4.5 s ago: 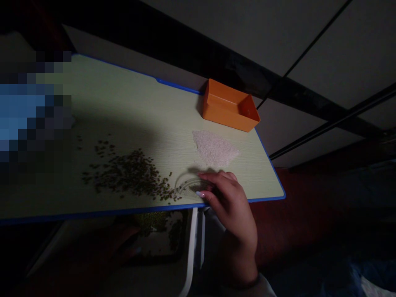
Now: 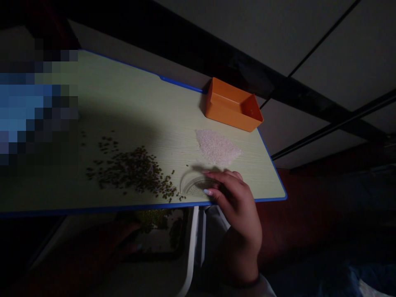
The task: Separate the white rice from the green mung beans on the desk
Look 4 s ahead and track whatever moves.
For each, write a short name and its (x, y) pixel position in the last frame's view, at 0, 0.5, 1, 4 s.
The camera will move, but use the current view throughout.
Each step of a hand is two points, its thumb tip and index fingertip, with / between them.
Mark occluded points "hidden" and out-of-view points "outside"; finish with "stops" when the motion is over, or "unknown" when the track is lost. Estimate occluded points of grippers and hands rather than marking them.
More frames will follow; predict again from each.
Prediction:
clear curved plastic scraper: (198, 186) (199, 190) (197, 191) (198, 162)
right hand: (208, 188)/(202, 177) (209, 192)/(202, 182) (207, 194)/(200, 181) (205, 168)/(204, 157)

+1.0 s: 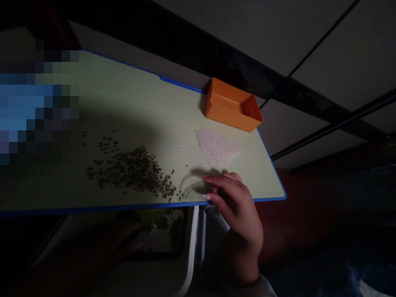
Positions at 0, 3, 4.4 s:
clear curved plastic scraper: (197, 191) (197, 162) (197, 168)
right hand: (207, 193)/(199, 181) (205, 168)/(203, 157) (207, 174)/(205, 163)

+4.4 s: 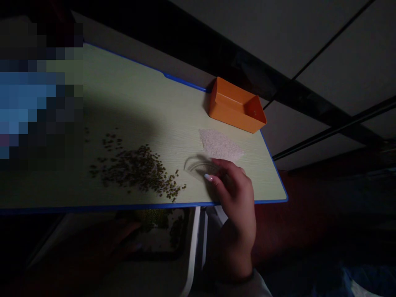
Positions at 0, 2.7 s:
clear curved plastic scraper: (201, 168) (198, 183)
right hand: (211, 175)/(209, 164) (207, 190)/(204, 179)

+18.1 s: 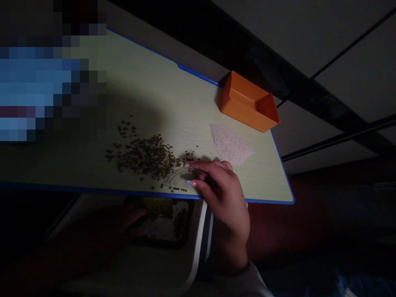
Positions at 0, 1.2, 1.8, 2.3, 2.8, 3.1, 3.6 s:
clear curved plastic scraper: (183, 174) (171, 174) (195, 172) (209, 162) (196, 171) (200, 171) (200, 171)
right hand: (191, 179)/(186, 168) (176, 181)/(173, 166) (206, 178)/(203, 166) (216, 169)/(215, 158) (205, 178)/(203, 166) (209, 178)/(207, 168) (208, 179)/(206, 168)

